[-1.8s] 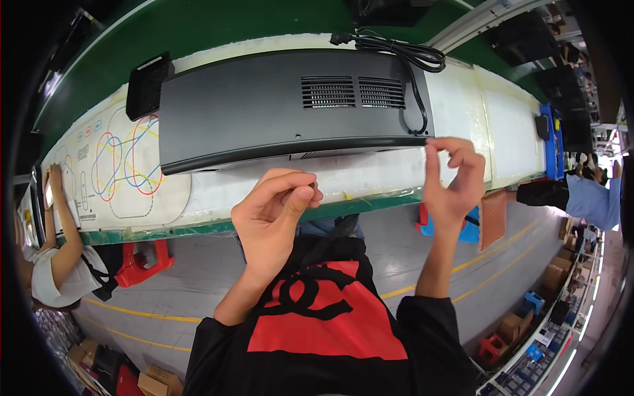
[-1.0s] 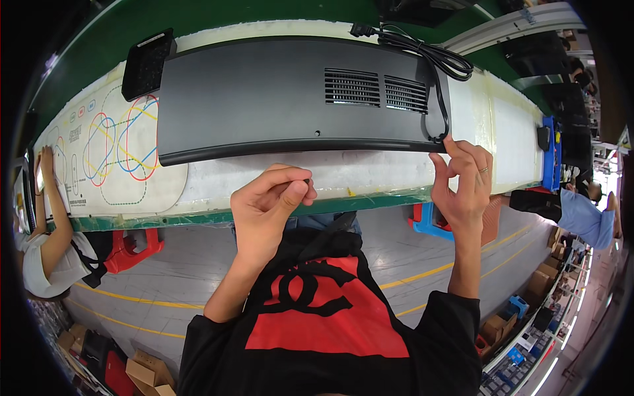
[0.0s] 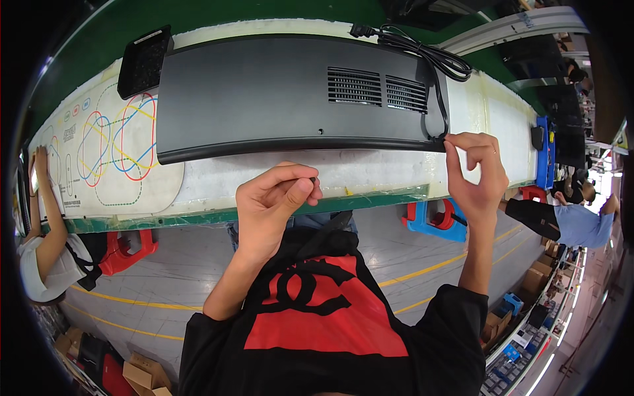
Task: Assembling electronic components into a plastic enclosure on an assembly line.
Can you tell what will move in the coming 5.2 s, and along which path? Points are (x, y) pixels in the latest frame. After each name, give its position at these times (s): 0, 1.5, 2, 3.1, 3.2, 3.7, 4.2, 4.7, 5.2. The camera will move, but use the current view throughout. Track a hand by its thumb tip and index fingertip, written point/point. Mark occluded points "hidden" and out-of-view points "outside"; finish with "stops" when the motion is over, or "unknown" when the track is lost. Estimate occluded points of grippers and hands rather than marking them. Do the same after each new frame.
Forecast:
black vented plastic enclosure with power cord: (303, 95) (303, 95) (303, 95) (303, 95) (303, 95) (303, 95) (307, 94) (305, 79) (296, 92)
right hand: (452, 145)/(469, 164) (444, 141)/(461, 152) (430, 151)/(435, 166) (350, 131)/(373, 144) (351, 130)/(366, 143) (354, 110)/(329, 78) (434, 132)/(423, 117) (452, 103)/(439, 90) (459, 138)/(450, 116)

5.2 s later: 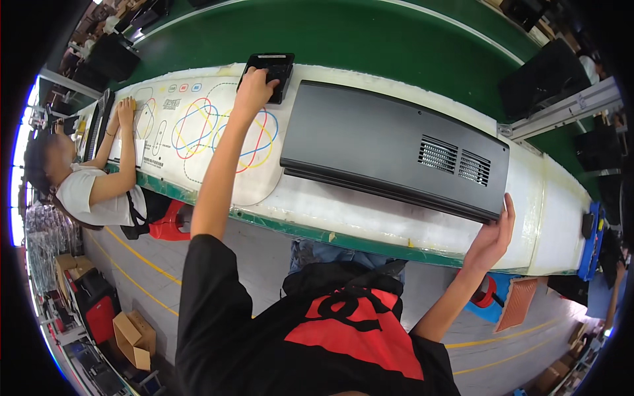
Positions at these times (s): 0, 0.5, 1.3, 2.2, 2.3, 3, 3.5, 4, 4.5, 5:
bunch of tiny black plugs: hidden hidden (332, 166) hidden hidden hidden (392, 210) (395, 201) hidden hidden
left hand: (273, 79)/(269, 71) (275, 69)/(273, 68) (319, 159)/(344, 169) (420, 236)/(422, 235) (418, 245)/(420, 243) (393, 228)/(395, 233) (383, 205)/(402, 189) (387, 197)/(399, 182) (356, 212)/(370, 220) (296, 193)/(310, 194)
right hand: (511, 215)/(508, 194) (513, 238)/(515, 221) (432, 227)/(452, 215) (507, 174)/(513, 170) (517, 159)/(521, 155) (509, 151)/(509, 137) (513, 173)/(527, 163) (417, 201)/(419, 215) (438, 108)/(447, 105) (436, 107)/(424, 86)

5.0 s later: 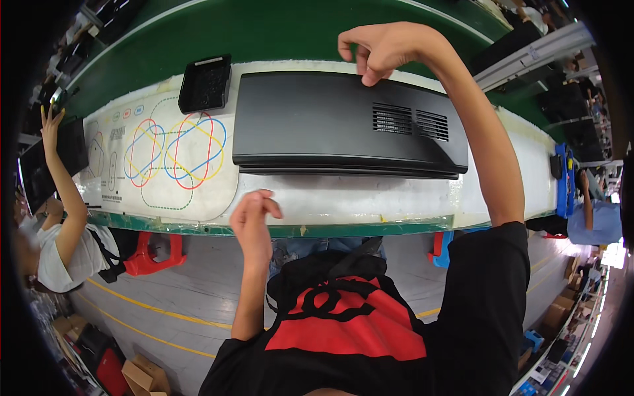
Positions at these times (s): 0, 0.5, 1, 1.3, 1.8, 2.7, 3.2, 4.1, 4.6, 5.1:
black vented plastic enclosure with power cord: (349, 122) (342, 123) (338, 5) outside (452, 22) stops
left hand: (254, 198)/(268, 195) (288, 168)/(246, 144) (305, 65)/(320, 68) (315, 81)/(318, 82) (321, 81)/(325, 82) (395, 157)/(400, 158) outside outside outside/(430, 393) (430, 379)/(436, 372)
right hand: (379, 79)/(364, 60) (429, 131)/(428, 107) outside outside outside (380, 207)/(383, 196) (382, 199)/(385, 190) (381, 204)/(383, 195) (381, 208)/(382, 199) (382, 217)/(382, 207)

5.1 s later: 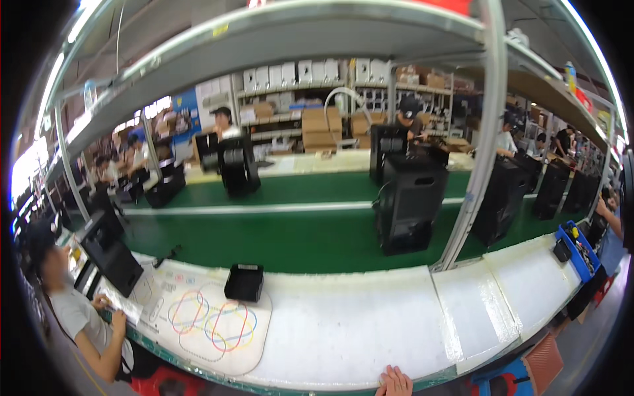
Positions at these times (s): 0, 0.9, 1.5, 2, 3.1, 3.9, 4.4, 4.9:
right hand: (386, 382)/(386, 375) (396, 392)/(397, 382) (398, 388)/(401, 378) (398, 386)/(400, 375) (395, 388)/(397, 377) (397, 387)/(395, 376) (390, 384)/(387, 373) (389, 384)/(387, 373)

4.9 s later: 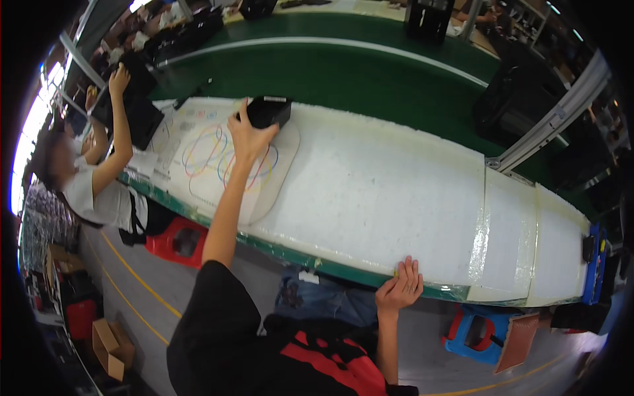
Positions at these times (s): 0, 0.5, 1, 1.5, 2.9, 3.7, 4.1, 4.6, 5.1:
black vented plastic enclosure with power cord: (132, 116) (132, 116) (132, 116) (132, 116) (132, 116) (166, 120) (163, 130) (150, 210) (297, 209)
left hand: (275, 127)/(246, 100) (273, 133)/(242, 107) (308, 156)/(299, 134) unknown
right hand: (400, 277)/(403, 263) (402, 278)/(406, 264) (404, 279)/(408, 265) (390, 314)/(389, 312) (388, 311)/(391, 323) (404, 228)/(410, 240) (401, 226)/(408, 238) (271, 253)/(260, 265) (415, 287)/(402, 289)

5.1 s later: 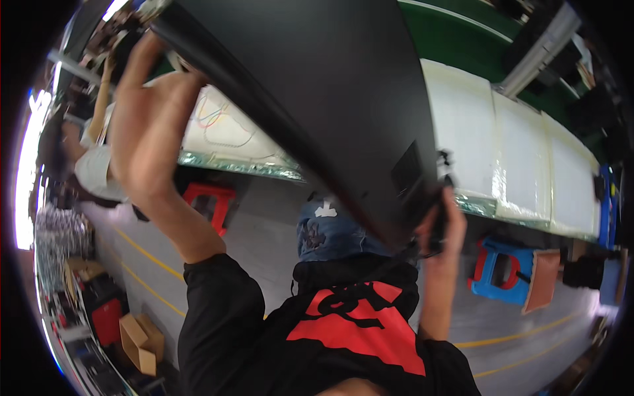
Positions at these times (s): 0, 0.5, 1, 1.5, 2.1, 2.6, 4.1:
black vented plastic enclosure with power cord: (327, 109) (392, 88) (388, 88) (385, 93) (390, 88) stops
left hand: (189, 71)/(193, 42) (288, 94)/(299, 96) (290, 111)/(308, 110) (273, 68)/(273, 57) (272, 59)/(270, 60) (274, 62)/(274, 59) (277, 84)/(269, 97)
right hand: (448, 190)/(435, 194) (512, 70)/(493, 72) (510, 65)/(491, 61) (471, 153)/(478, 146) (476, 153)/(479, 146) (475, 152)/(478, 148) (488, 169)/(489, 161)

